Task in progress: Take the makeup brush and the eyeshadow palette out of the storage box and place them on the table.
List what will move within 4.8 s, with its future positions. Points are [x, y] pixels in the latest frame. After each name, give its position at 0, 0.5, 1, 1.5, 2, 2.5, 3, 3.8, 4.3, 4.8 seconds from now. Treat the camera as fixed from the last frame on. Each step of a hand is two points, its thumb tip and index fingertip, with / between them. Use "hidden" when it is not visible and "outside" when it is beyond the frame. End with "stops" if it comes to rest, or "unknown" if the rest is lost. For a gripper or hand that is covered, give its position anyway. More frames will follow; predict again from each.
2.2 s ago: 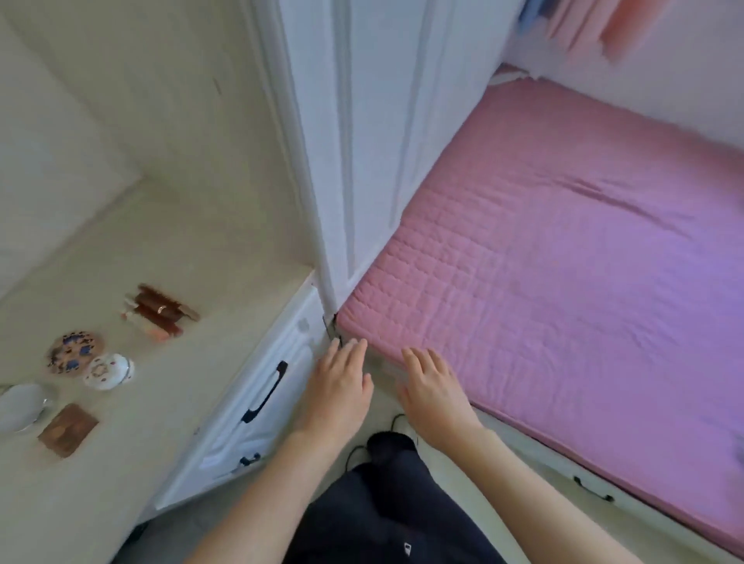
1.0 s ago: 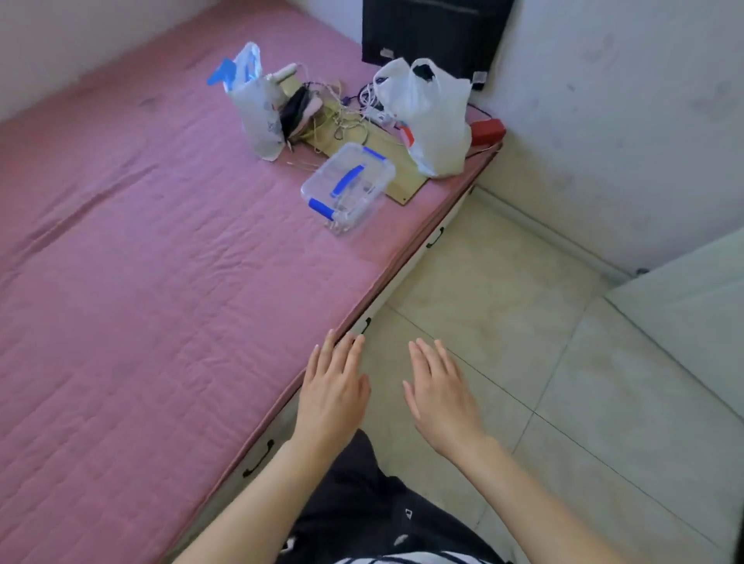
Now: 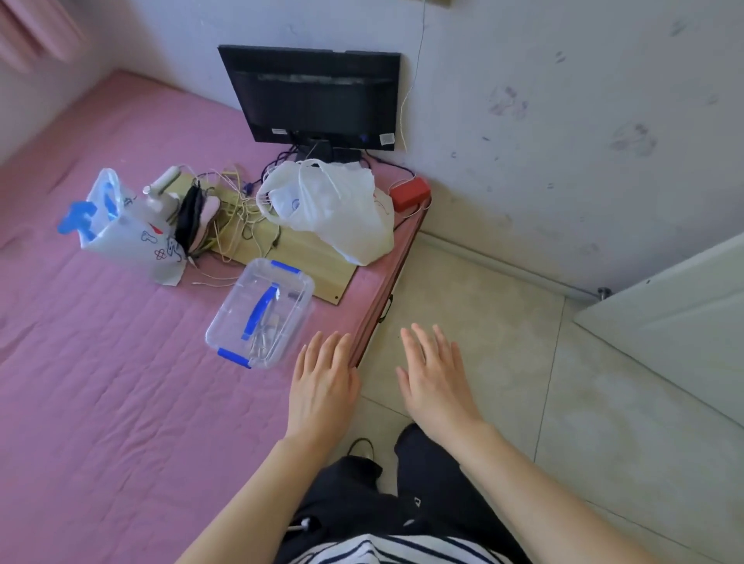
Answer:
clear box lid with blue handle: [260, 312] [260, 312] [260, 312] [260, 312] [260, 312] [260, 312] [260, 312] [262, 311] [241, 297] [184, 274]
left hand: [346, 373]/[343, 342] [359, 312]/[342, 293] [296, 327]/[277, 314] [245, 346]/[229, 348] [235, 354]/[234, 360] [232, 359]/[240, 363] [229, 369]/[243, 366] [265, 322]/[254, 316] [241, 308]/[232, 303] [182, 281]/[174, 278]
right hand: [400, 366]/[408, 329] [394, 288]/[382, 259] [334, 277]/[318, 257] [293, 271]/[284, 258] [282, 274]/[277, 261] [284, 270]/[275, 260] [291, 262]/[287, 260] [275, 303]/[263, 298] [256, 289]/[246, 284] [195, 267]/[187, 261]

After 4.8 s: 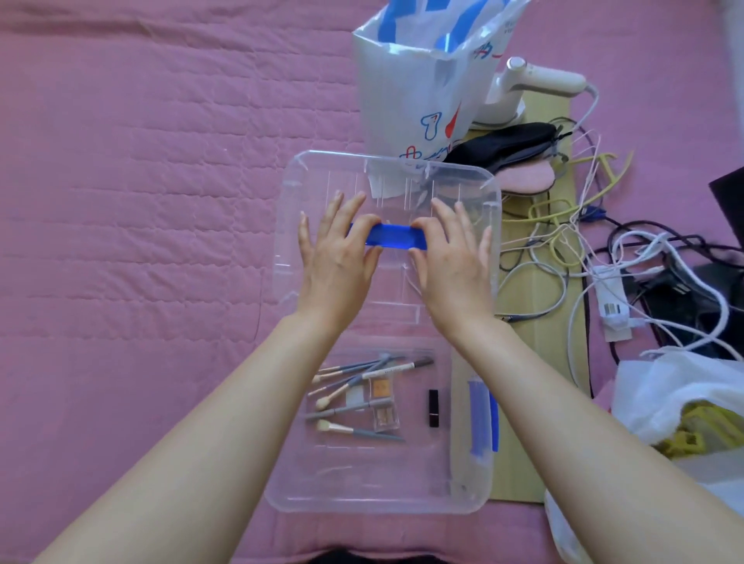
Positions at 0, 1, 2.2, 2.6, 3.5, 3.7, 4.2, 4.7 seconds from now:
clear box lid with blue handle: [391, 237] [376, 278] stops
white makeup pencil with dark cap: [395, 369] [395, 369] [395, 369] [385, 372] [431, 388] [422, 389] [409, 384] [417, 384]
slim grey makeup pencil: [343, 409] [343, 409] [343, 409] [374, 406] [380, 391] [393, 378] [391, 385] [387, 384]
left hand: [374, 244]/[374, 225] [340, 281]/[354, 255] [341, 415]/[347, 397] [350, 397]/[351, 385] [361, 402]/[358, 398] [378, 387]/[373, 383] [374, 393]/[369, 386] [375, 400]/[369, 392]
right hand: [412, 250]/[418, 226] [399, 281]/[399, 254] [412, 417]/[413, 391] [414, 393]/[401, 363] [426, 423]/[438, 405] [431, 418]/[436, 402] [417, 414]/[427, 404] [406, 410]/[421, 399]

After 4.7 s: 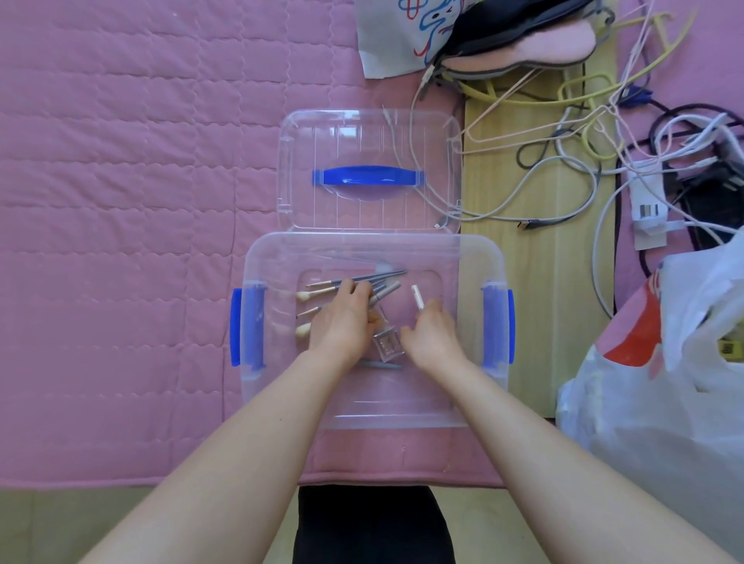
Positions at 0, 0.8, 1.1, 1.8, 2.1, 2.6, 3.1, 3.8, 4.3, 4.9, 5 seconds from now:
white makeup pencil with dark cap: [418, 299] [409, 302] [430, 310] hidden hidden hidden hidden hidden hidden hidden hidden
slim grey makeup pencil: [385, 292] [349, 288] [318, 293] hidden hidden hidden hidden hidden hidden hidden hidden
small orange eyeshadow in clear case: [377, 316] [354, 314] [342, 313] hidden hidden hidden hidden hidden hidden hidden hidden
small pink-brown eyeshadow in clear case: [389, 344] [395, 333] [406, 341] hidden hidden hidden hidden hidden hidden hidden hidden
left hand: [372, 317]/[365, 307] [351, 305]/[345, 309] [345, 303]/[336, 303] unknown
right hand: [407, 326]/[423, 316] [389, 322]/[400, 316] [414, 324]/[414, 338] unknown

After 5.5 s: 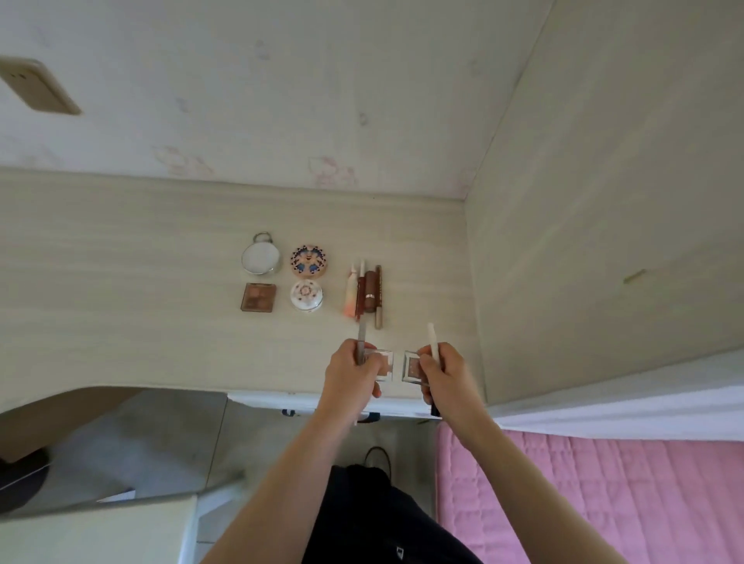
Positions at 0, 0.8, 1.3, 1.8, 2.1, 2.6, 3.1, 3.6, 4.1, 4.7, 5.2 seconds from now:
white makeup pencil with dark cap: [435, 345] [433, 316] [438, 309] [435, 303] [439, 301] [436, 287] [409, 287] [399, 307] stops
slim grey makeup pencil: [362, 341] [398, 309] [413, 282] [405, 282] [400, 295] [389, 340] [388, 314] [387, 290] stops
small orange eyeshadow in clear case: [382, 366] [401, 317] [417, 286] stops
small pink-brown eyeshadow in clear case: [414, 369] [422, 329] [425, 320] [422, 308] stops
black lipstick tube: [435, 409] hidden hidden hidden hidden hidden [388, 311] [392, 305] stops
left hand: [374, 355]/[375, 353] [398, 309]/[398, 310] [414, 280]/[409, 280] [413, 279]/[403, 280] [398, 287]/[397, 280] [393, 287]/[390, 277] [388, 282]/[383, 268] [388, 278]/[382, 269] [384, 276]/[382, 271] [373, 344]/[393, 317] [397, 476]/[434, 459]
right hand: [427, 355]/[420, 363] [430, 323]/[425, 321] [438, 316]/[432, 314] [434, 304]/[432, 304] [437, 306]/[432, 301] [430, 292]/[427, 292] [407, 288]/[403, 286] [408, 290]/[405, 281] [419, 289]/[413, 282] [400, 362]/[422, 348] [417, 522]/[461, 505]

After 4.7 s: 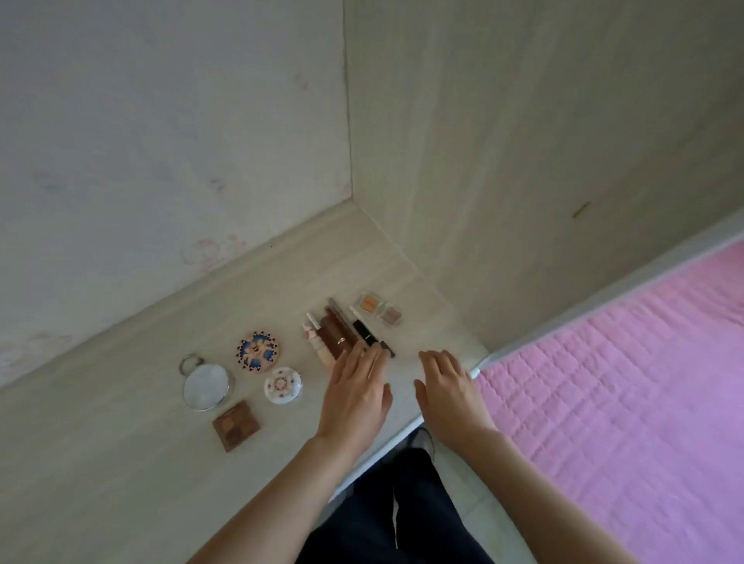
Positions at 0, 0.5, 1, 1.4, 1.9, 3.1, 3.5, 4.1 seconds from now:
left hand: [384, 386]/[383, 349] [488, 478]/[504, 440] outside outside outside unknown
right hand: [417, 382]/[422, 355] [530, 500]/[546, 456] outside outside outside unknown

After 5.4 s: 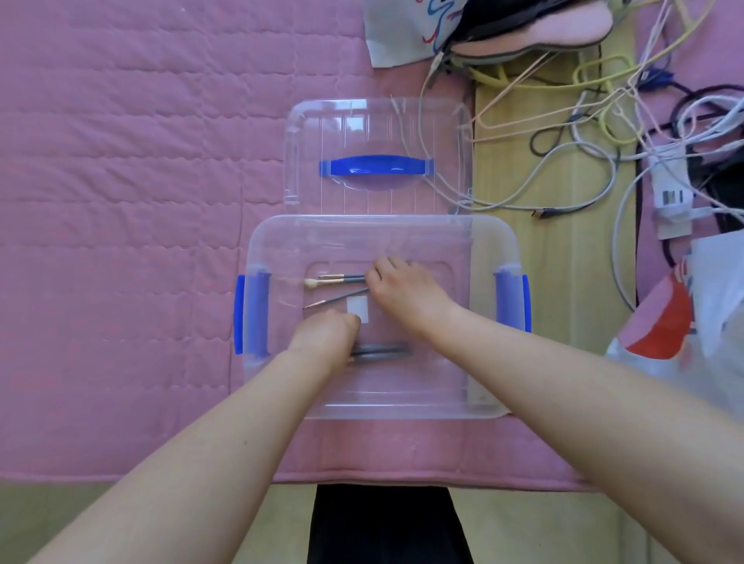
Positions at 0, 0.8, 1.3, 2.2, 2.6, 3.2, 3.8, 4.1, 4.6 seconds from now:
pair of grey-handled makeup brushes: [366, 351] [370, 350] [371, 353] [362, 362] [360, 332] [332, 318] [316, 317] [305, 358] hidden
bunch of thin grey makeup brushes: [352, 284] [352, 276] [343, 294] [330, 289] [366, 267] [378, 273] [379, 286] [411, 332] hidden
left hand: [337, 336]/[344, 333] [356, 346]/[353, 346] [356, 355]/[357, 357] [347, 362]/[344, 366] [350, 339]/[351, 346] [321, 342]/[333, 349] [314, 322]/[323, 315] [305, 379]/[321, 352] unknown
right hand: [407, 306]/[405, 311] [407, 323]/[400, 307] [386, 288]/[378, 283] [344, 295]/[349, 286] [379, 284]/[382, 289] [397, 294]/[393, 283] [384, 304]/[393, 304] [411, 358]/[409, 367] unknown

